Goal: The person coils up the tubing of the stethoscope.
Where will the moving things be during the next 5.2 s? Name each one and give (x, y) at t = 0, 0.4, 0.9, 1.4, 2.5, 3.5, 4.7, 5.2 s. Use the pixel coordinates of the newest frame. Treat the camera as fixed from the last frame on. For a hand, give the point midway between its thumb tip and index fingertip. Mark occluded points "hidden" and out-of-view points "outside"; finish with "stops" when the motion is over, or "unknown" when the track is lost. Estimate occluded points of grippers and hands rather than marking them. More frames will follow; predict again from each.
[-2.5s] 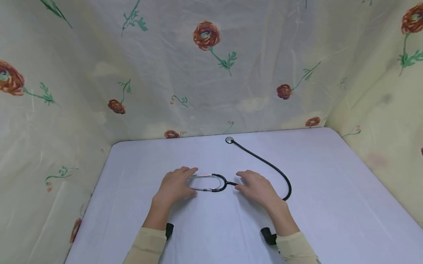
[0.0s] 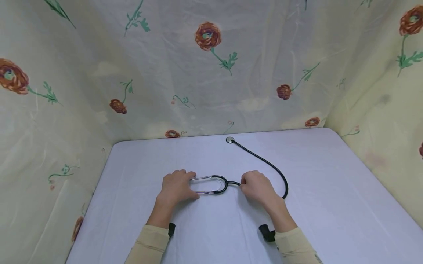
black stethoscope: (229, 183) (229, 181) (230, 177) (230, 178) (226, 182) (233, 186) (241, 189) (239, 185)
left hand: (206, 182) (207, 183) (210, 184) (210, 185) (207, 186) (216, 191) (225, 195) (225, 191)
right hand: (248, 183) (249, 181) (250, 179) (252, 175) (247, 168) (234, 162) (228, 172) (225, 176)

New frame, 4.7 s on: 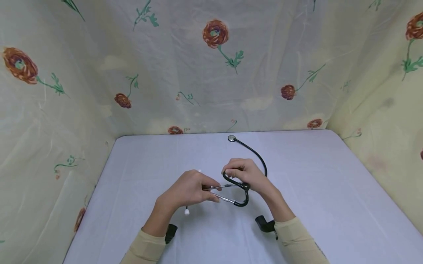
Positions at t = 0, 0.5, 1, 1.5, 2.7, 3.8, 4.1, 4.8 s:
black stethoscope: (243, 186) (242, 183) (237, 173) (231, 163) (222, 156) (217, 159) (217, 160) (221, 170)
left hand: (228, 192) (227, 189) (226, 181) (222, 177) (215, 169) (211, 174) (211, 174) (214, 181)
right hand: (231, 169) (227, 173) (228, 176) (226, 177) (228, 185) (233, 188) (233, 188) (234, 179)

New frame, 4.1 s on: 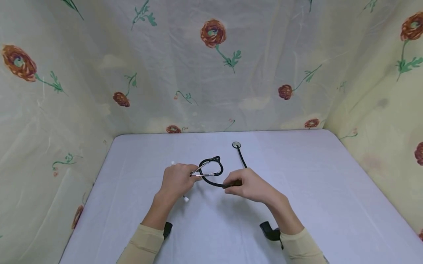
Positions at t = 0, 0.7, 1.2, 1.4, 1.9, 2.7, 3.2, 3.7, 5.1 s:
black stethoscope: (214, 159) (218, 169) (220, 178) (220, 179) (221, 179) (224, 181) (225, 183) (226, 183) (225, 175)
left hand: (208, 173) (211, 179) (213, 186) (214, 187) (216, 188) (219, 190) (222, 191) (223, 192) (222, 186)
right hand: (230, 186) (231, 178) (230, 173) (230, 171) (229, 167) (229, 165) (228, 166) (227, 169) (228, 179)

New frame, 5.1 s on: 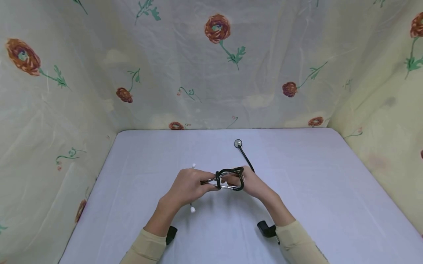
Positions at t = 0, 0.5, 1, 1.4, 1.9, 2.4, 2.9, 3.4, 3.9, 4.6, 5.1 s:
black stethoscope: (227, 172) (225, 170) (220, 165) (213, 161) (208, 157) (201, 156) (199, 157) (201, 162) (204, 166) (211, 179) (219, 186)
left hand: (224, 183) (222, 182) (222, 178) (218, 172) (213, 169) (207, 164) (206, 166) (208, 170) (211, 173) (216, 185) (223, 191)
right hand: (230, 176) (230, 178) (229, 176) (230, 176) (230, 179) (232, 187) (232, 190) (228, 192) (226, 192) (225, 174) (229, 168)

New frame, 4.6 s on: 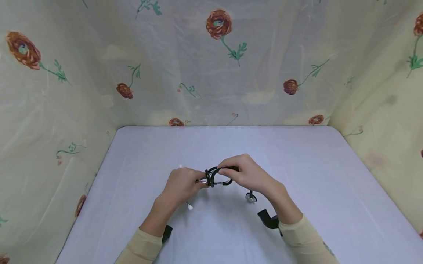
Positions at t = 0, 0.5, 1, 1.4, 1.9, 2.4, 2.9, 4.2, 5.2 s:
black stethoscope: (211, 175) (219, 183) (223, 186) (224, 186) (225, 184) (223, 177) (221, 172) (220, 161) (216, 158)
left hand: (216, 181) (223, 188) (225, 191) (226, 190) (229, 188) (229, 182) (227, 178) (228, 168) (223, 164)
right hand: (225, 171) (230, 164) (234, 164) (235, 165) (235, 168) (235, 168) (234, 168) (239, 178) (241, 190)

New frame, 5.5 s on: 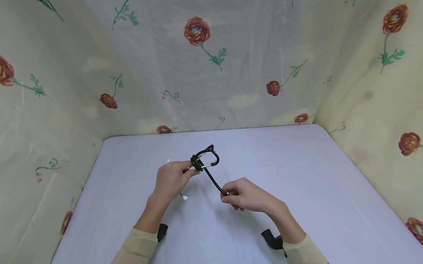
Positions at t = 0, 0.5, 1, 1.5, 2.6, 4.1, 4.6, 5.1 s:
black stethoscope: (198, 162) (199, 166) (206, 175) (212, 182) (218, 187) (212, 172) stops
left hand: (206, 169) (207, 172) (211, 179) (217, 187) (220, 192) (219, 179) (217, 180) (215, 181)
right hand: (230, 197) (228, 197) (225, 189) (225, 169) (229, 166) (231, 177) (228, 184) (230, 185)

